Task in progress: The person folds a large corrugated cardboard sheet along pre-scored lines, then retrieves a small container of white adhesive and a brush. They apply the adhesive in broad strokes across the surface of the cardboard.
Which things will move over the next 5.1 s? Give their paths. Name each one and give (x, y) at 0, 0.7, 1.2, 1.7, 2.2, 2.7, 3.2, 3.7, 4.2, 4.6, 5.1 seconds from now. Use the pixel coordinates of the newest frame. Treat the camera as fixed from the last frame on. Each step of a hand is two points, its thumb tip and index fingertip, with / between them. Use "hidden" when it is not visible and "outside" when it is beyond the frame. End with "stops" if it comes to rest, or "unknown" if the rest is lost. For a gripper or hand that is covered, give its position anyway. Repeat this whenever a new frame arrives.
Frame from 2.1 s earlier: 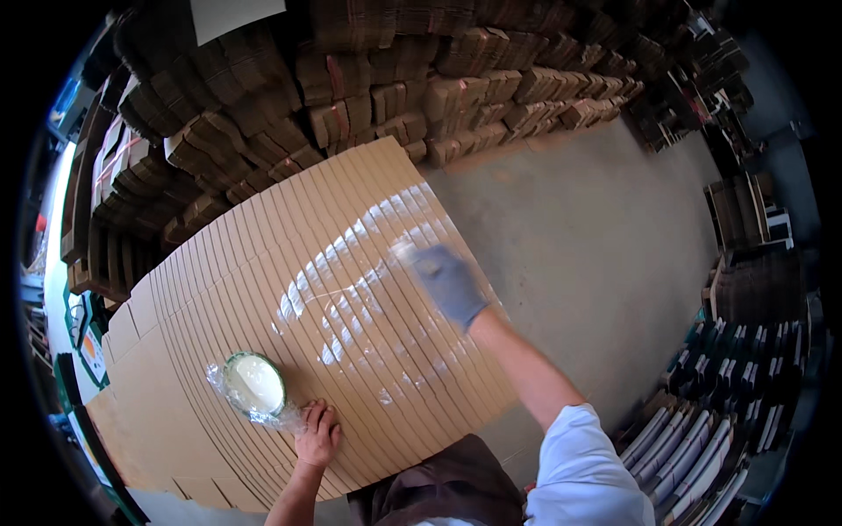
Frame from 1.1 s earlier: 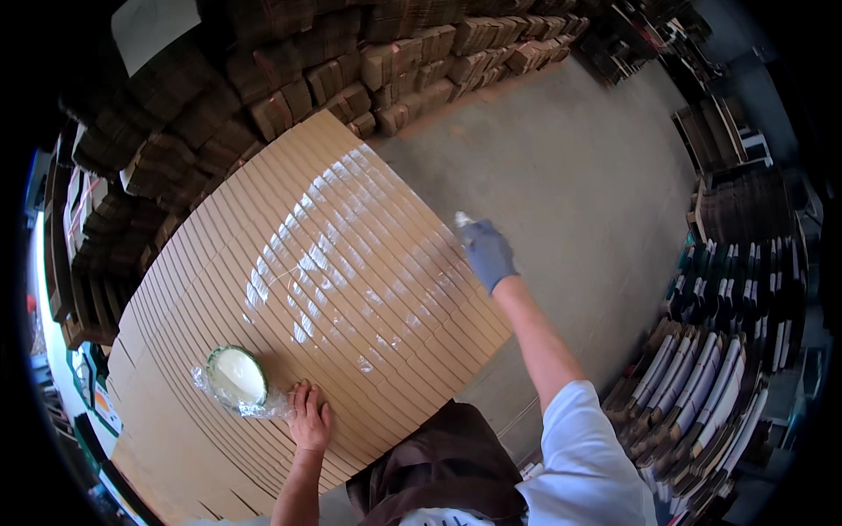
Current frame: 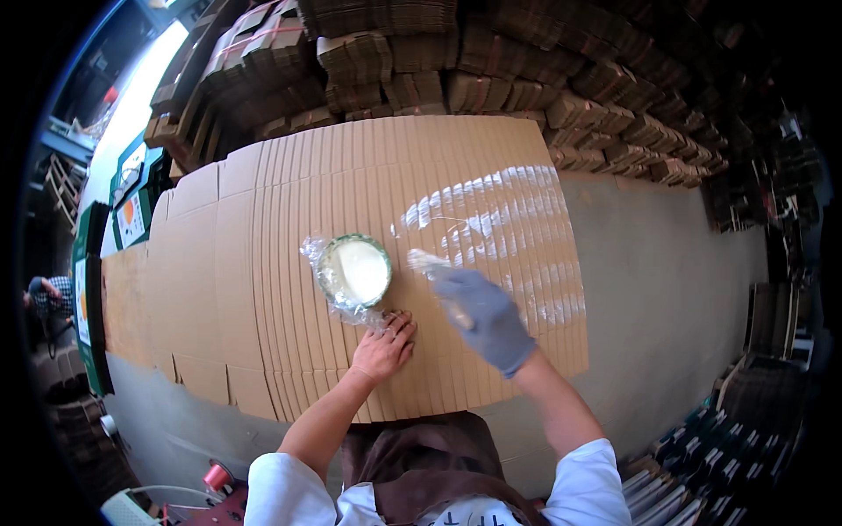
glue brush with wooden handle: (437, 277) (404, 264) (437, 284) (483, 331) (514, 282) (580, 245) (571, 203) (586, 205) (599, 252) (583, 283) (596, 276)
left hand: (410, 347)/(411, 326) (421, 344)/(423, 323) (414, 346)/(415, 326) (406, 346)/(405, 325) (402, 347)/(403, 327) (393, 351)/(394, 331) (392, 356)/(393, 336) (397, 354)/(399, 334) (609, 438)/(632, 423) (552, 463)/(589, 443) (377, 343)/(384, 322)
right hand: (457, 304)/(446, 286) (409, 270)/(401, 261) (467, 295)/(458, 282) (470, 362)/(468, 345) (516, 308)/(513, 294) (570, 260)/(572, 244) (565, 217)/(565, 210) (582, 219)/(581, 211) (587, 265)/(587, 254) (587, 301)/(585, 284) (594, 290)/(592, 279)

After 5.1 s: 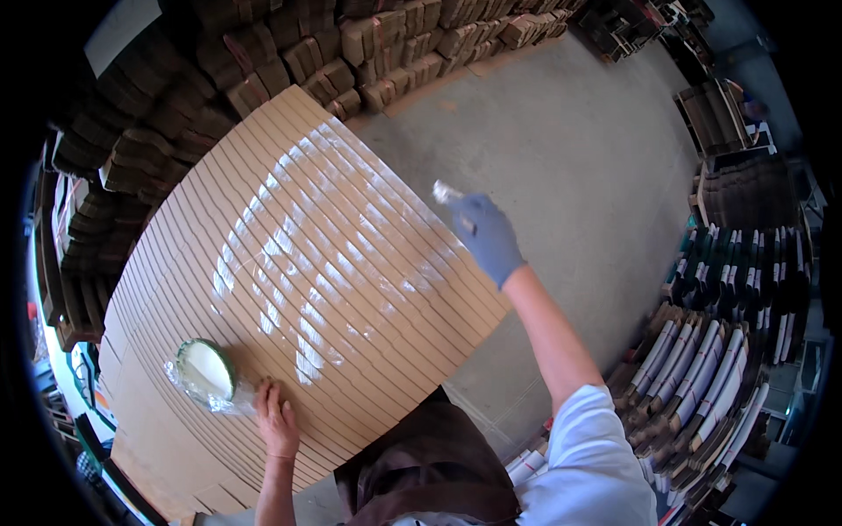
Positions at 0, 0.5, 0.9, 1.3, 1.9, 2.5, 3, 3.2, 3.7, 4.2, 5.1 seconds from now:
glue brush with wooden handle: (453, 203) (498, 242) (465, 272) (446, 262) (382, 288) (425, 313) (456, 264) (315, 387) (327, 260) (331, 328) (405, 332)
left hand: (285, 405)/(276, 384) (286, 399)/(274, 377) (285, 398)/(275, 377) (290, 396)/(279, 374) (293, 394)/(282, 372) (292, 392)/(281, 370) stops
right hand: (459, 220)/(449, 208) (501, 267)/(489, 258) (482, 289)/(470, 276) (421, 303)/(420, 297) (411, 290)/(406, 281) (436, 317)/(437, 309) (446, 286)/(445, 278) (329, 391)/(323, 383) (326, 295)/(320, 288) (352, 338)/(342, 327) (405, 349)/(406, 340)

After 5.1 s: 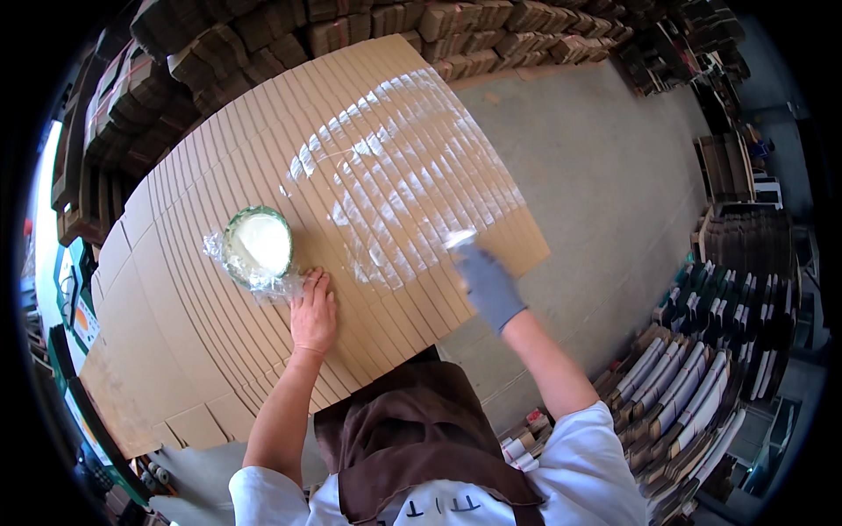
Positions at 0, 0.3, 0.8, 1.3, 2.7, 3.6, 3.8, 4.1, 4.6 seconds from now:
glue brush with wooden handle: (462, 250) (419, 269) (430, 188) (386, 162) (431, 76) (413, 80) (385, 92) (388, 96) (379, 98)
left hand: (329, 298)/(324, 277) (330, 296)/(324, 275) (328, 305)/(323, 282) (333, 309)/(327, 284) (340, 319)/(332, 293) stops
right hand: (460, 264)/(459, 259) (431, 275)/(433, 270) (413, 231)/(408, 227) (410, 163)/(400, 150) (433, 86)/(427, 79) (404, 72)/(405, 79) (391, 72)/(393, 81) (399, 76)/(399, 85) (371, 86)/(371, 98)

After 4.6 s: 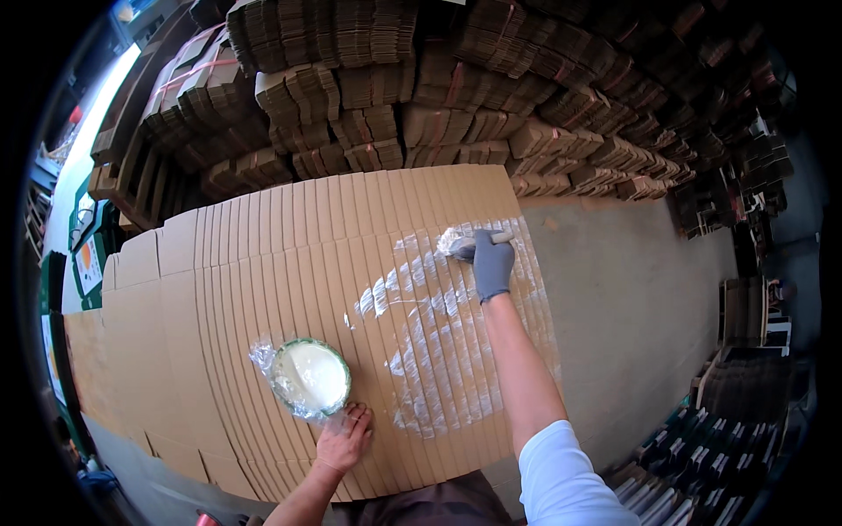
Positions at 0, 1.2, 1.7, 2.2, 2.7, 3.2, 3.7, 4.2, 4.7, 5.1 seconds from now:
glue brush with wooden handle: (470, 243) (430, 272) (502, 237) (437, 262) (368, 264) (375, 260) (475, 276) (432, 320) (442, 314) (461, 267)
right hand: (467, 229)/(462, 238) (444, 286)/(438, 274) (497, 254)/(498, 244) (434, 296)/(424, 275) (376, 281)/(368, 275) (384, 277)/(379, 267) (458, 291)/(453, 278) (438, 345)/(432, 331) (448, 329)/(443, 316) (460, 288)/(456, 274)

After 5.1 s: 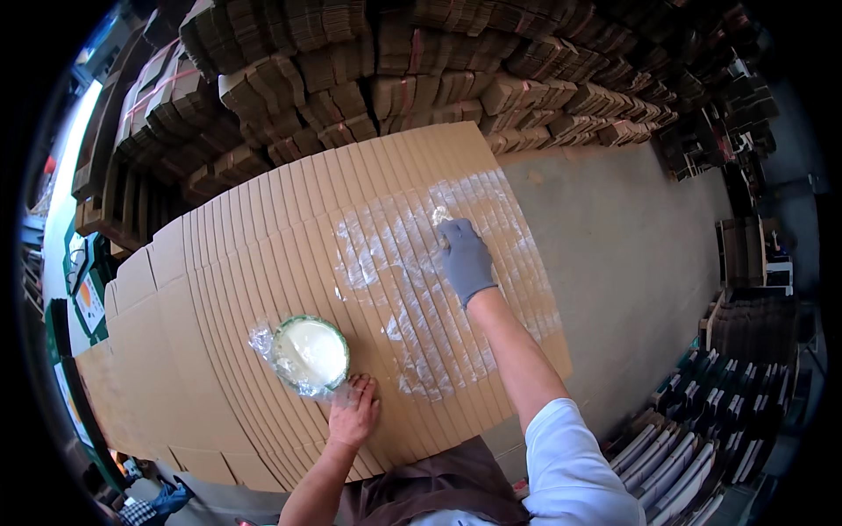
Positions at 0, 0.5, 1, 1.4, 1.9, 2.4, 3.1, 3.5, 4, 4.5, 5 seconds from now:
glue brush with wooden handle: (443, 225) (411, 219) (480, 203) (494, 201) (525, 219) (446, 295) (529, 214) (433, 232) (412, 245) (441, 281) (393, 277)
left hand: (375, 404)/(372, 383) (375, 405)/(371, 383) (373, 406)/(369, 384) (373, 407)/(369, 385) (372, 406)/(369, 383) (369, 406)/(365, 383) (367, 406)/(365, 383) (369, 407)/(367, 384) (373, 404)/(368, 382) (384, 395)/(379, 372) (286, 382)/(287, 363)
right hand: (445, 246)/(440, 233) (417, 240)/(409, 228) (478, 219)/(471, 207) (496, 213)/(495, 203) (528, 230)/(524, 221) (471, 307)/(454, 291) (527, 226)/(523, 214) (450, 242)/(444, 232) (435, 263)/(420, 252) (450, 302)/(441, 285) (432, 293)/(422, 285)

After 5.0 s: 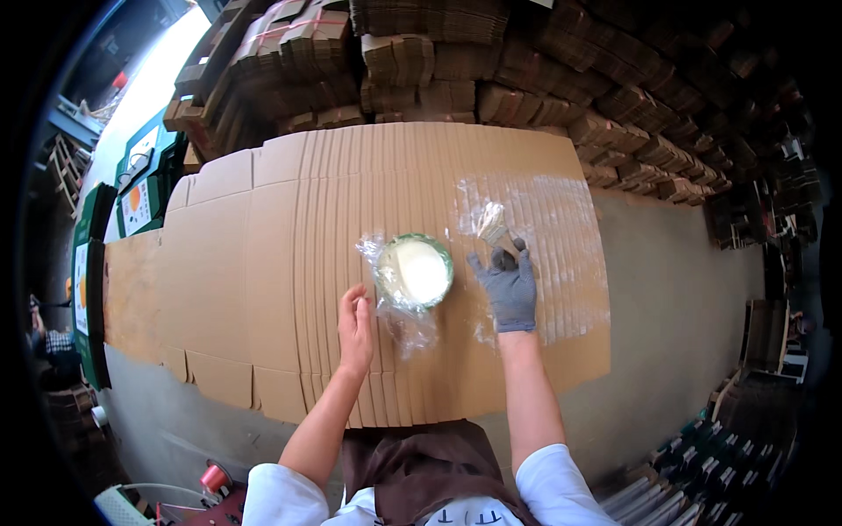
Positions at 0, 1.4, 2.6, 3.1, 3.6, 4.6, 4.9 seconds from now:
glue brush with wooden handle: (497, 234) (405, 236) (367, 274) (404, 261) (490, 275) (451, 195) (476, 189)
green plastic-lined bowl of white glue: (414, 272) (349, 271) stops
left hand: (370, 302)/(371, 289) (307, 283)/(318, 273) (406, 370)/(408, 358) (399, 363)/(403, 351) (386, 349)/(389, 328) (394, 354)/(398, 334) (395, 355)/(399, 335)
right hand: (526, 254)/(520, 245) (438, 246)/(429, 237) (376, 284)/(372, 270) (442, 270)/(430, 264) (483, 296)/(481, 280) (454, 216)/(444, 193) (475, 207)/(470, 189)

